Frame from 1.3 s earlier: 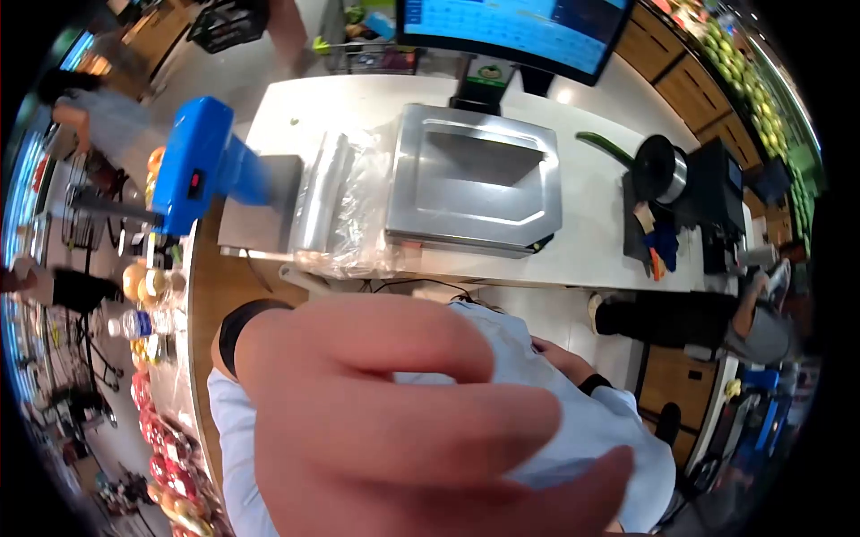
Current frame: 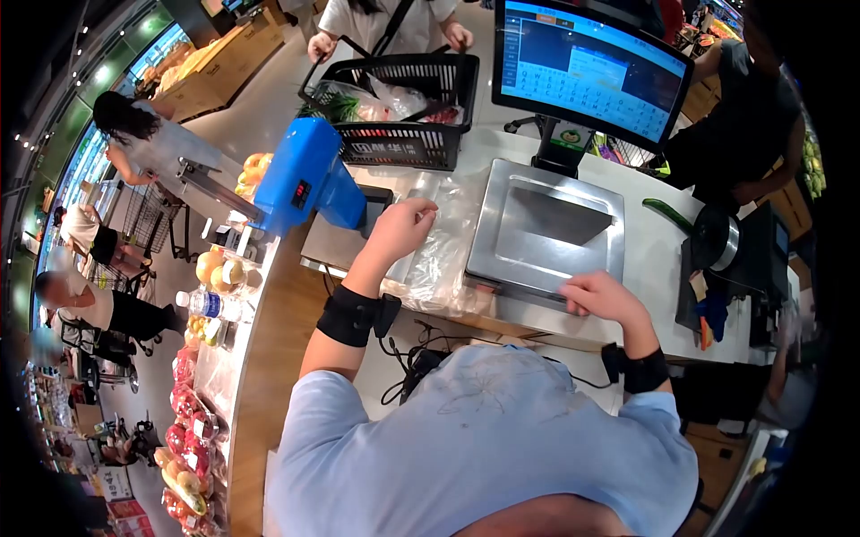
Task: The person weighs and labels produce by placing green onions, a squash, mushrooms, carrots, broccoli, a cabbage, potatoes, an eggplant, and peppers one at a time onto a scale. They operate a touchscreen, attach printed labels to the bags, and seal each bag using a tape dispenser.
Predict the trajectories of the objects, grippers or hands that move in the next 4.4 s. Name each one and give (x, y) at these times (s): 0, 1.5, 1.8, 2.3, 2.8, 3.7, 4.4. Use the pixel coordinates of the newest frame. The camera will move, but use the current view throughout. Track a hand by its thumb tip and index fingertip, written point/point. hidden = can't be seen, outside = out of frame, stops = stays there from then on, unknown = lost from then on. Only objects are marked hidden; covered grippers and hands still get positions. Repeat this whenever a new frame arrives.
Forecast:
clear bag of green onions: (339, 105) (458, 132) (486, 171) (559, 213) (573, 230) (602, 222) (576, 192)
left hand: (433, 216)/(433, 210) (411, 183)/(405, 174) (413, 188)/(425, 173) (484, 190)/(486, 186) (505, 207)/(486, 192) (586, 124)/(583, 112) (487, 182)/(484, 183)
right hand: (565, 291)/(567, 302) (518, 113)/(501, 101) (572, 163)/(550, 146) (603, 232)/(596, 227) (639, 261)/(644, 264) (636, 304)/(630, 316) (666, 177)/(670, 173)

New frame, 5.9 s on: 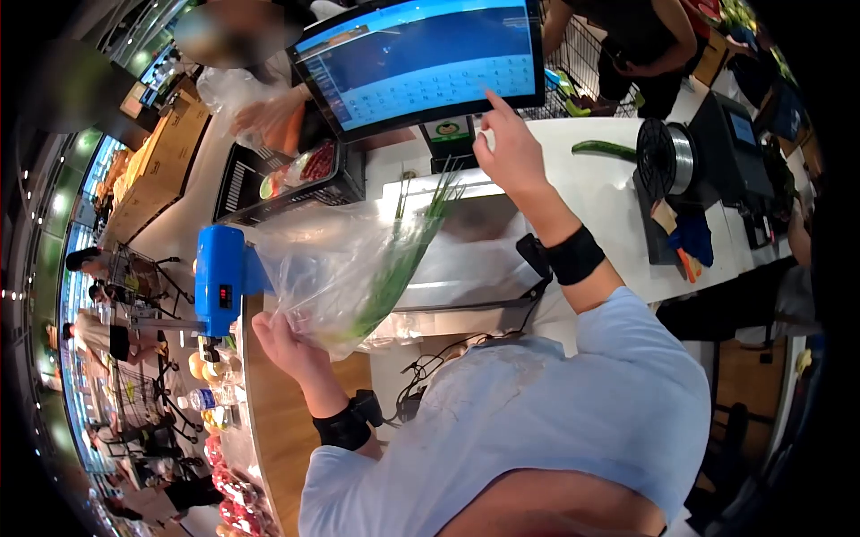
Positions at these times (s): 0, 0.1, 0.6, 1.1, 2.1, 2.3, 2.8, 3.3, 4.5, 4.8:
clear bag of green onions: (365, 266) (370, 265) (420, 229) (453, 221) (467, 234) (467, 234) (467, 234) (467, 234) (467, 234) (496, 225)
white printed label: hidden hidden (554, 298) (566, 296) (460, 280) (389, 280) (307, 346) (260, 449) hidden hidden
left hand: (280, 314)/(276, 320) (284, 301)/(278, 305) (333, 247)/(330, 243) (382, 232)/(380, 220) (458, 280)/(465, 269) (384, 282)/(391, 267) (300, 349)/(301, 340) (258, 459)/(263, 452) (368, 255)/(362, 242) (475, 173)/(443, 178)
right hand: (485, 135)/(489, 127) (521, 151)/(527, 146) (550, 300)/(553, 292) (577, 298)/(573, 298) (474, 292)/(469, 275) (458, 279)/(457, 244) (338, 116)/(338, 95) (293, 259)/(291, 241) (534, 262)/(537, 258) (570, 218)/(578, 210)

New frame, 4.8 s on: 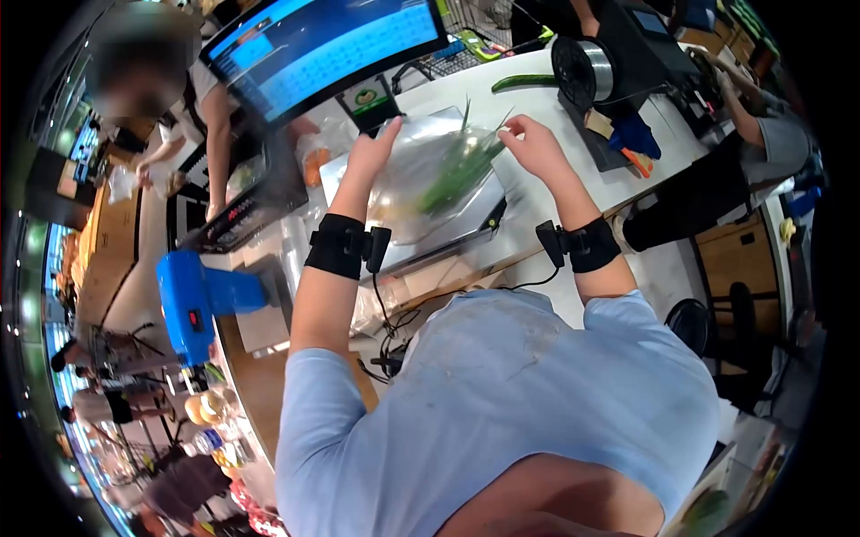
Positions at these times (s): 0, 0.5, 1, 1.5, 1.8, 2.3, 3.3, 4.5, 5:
clear bag of green onions: (437, 175) (430, 183) (408, 197) (377, 163) (348, 173) (324, 193) (359, 200) (329, 327) (275, 334)
white printed label: hidden hidden hidden (515, 222) (514, 213) (511, 194) hidden hidden hidden
left hand: (399, 122)/(371, 141) (407, 130)/(404, 113) (346, 134)/(363, 138) (402, 148)/(372, 108) (345, 161)/(342, 146) (276, 163)/(288, 147) (250, 193)/(290, 173) (269, 359)/(236, 353) (226, 390)/(226, 393)
right hand: (502, 135)/(508, 128) (447, 146)/(453, 138) (452, 153)/(448, 139) (511, 223)/(512, 213) (507, 221)/(508, 217) (527, 184)/(522, 184) (361, 213)/(343, 184) (270, 352)/(279, 357) (238, 384)/(233, 385)

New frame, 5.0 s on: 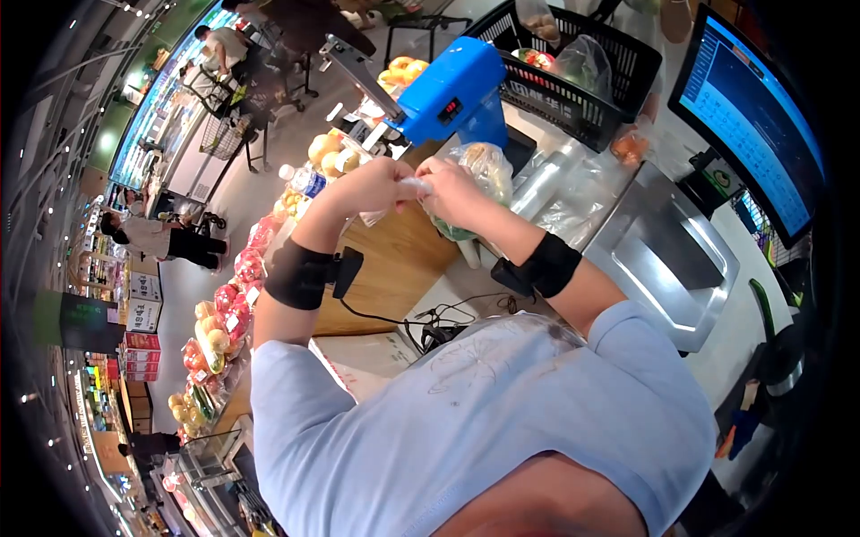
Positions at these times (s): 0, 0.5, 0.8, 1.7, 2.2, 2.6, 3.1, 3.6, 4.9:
clear bag of green onions: (473, 195) (411, 189) (402, 184) (461, 204) (507, 106) (512, 63) (539, 37) outside hidden
clear bag with pale green squash: (612, 29) (612, 29) (612, 29) (612, 29) (604, 51) (601, 53) (673, 201) (688, 271) (703, 280)
left hand: (422, 197)/(411, 195) (392, 142)/(374, 141) (375, 135)/(368, 144) (445, 139)/(439, 152) (459, 56)/(473, 68) (449, 17)/(464, 26) outside (561, 2)/outside (736, 122)/(737, 112)
right hand: (425, 200)/(418, 194) (396, 161)/(397, 166) (388, 156)/(391, 156) (444, 189)/(447, 177) (625, 25)/(667, 21) (601, 6)/(600, 7) (735, 184)/(719, 173) (719, 270)/(714, 262) (700, 378)/(687, 378)

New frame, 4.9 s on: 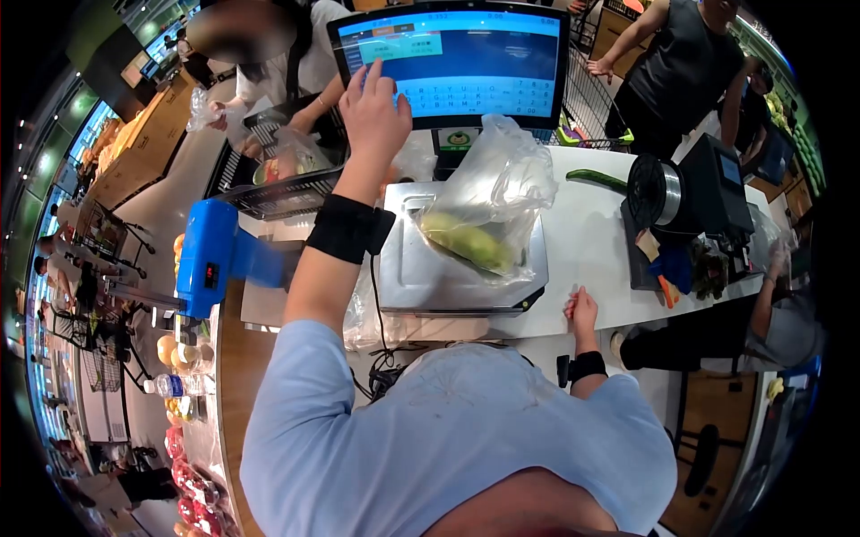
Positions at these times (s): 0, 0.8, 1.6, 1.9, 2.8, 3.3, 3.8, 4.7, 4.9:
clear bag with pale green squash: (469, 242) (415, 196) (451, 236) (464, 241) stops
left hand: (399, 96)/(392, 88) (395, 172)/(402, 152) (394, 240)/(402, 238) (322, 220)/(341, 202) (397, 96)/(389, 82) (308, 207)/(299, 186) (367, 300)/(342, 258) (392, 309)/(359, 261) (405, 305)/(385, 262)
right hand: (583, 286)/(572, 297) (501, 249)/(488, 244) (472, 257)/(470, 223) (569, 212)/(569, 208) (566, 291)/(568, 299) (582, 262)/(581, 267) (451, 133)/(449, 118) (450, 130)/(451, 120) (450, 178)/(448, 155)

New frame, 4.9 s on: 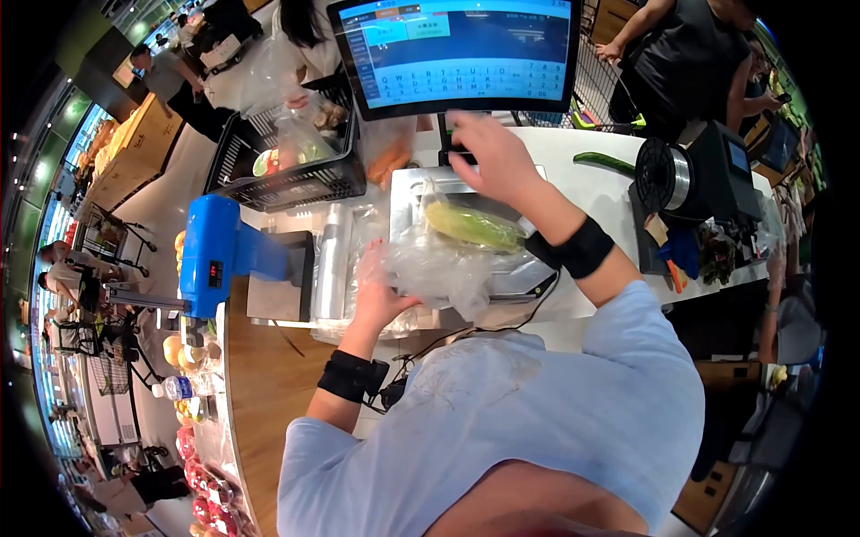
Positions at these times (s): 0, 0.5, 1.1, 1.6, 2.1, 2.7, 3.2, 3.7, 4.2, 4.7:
clear bag with pale green squash: (472, 226) (463, 247) (425, 255) (431, 269) (426, 269) (373, 286) (381, 259) (301, 335) (253, 360) (227, 358)
white printed label: hidden hidden hidden (548, 295) (494, 263) (389, 289) (367, 310) hidden hidden hidden
left hand: (417, 295)/(396, 252) (444, 237)/(440, 226) (382, 203)/(400, 234) (379, 218)/(399, 254) (356, 228)/(385, 262) (266, 289)/(311, 310) (284, 262)/(303, 280) (270, 316)/(272, 301) (191, 319)/(177, 317) (179, 320)/(173, 316)
right hand: (464, 164)/(461, 141) (466, 243)/(462, 213) (577, 270)/(580, 263) (546, 295)/(548, 291) (509, 275)/(507, 260) (389, 314)/(393, 247) (372, 293)/(356, 263) (275, 349)/(254, 329) (221, 345)/(221, 336) (209, 338)/(207, 332)

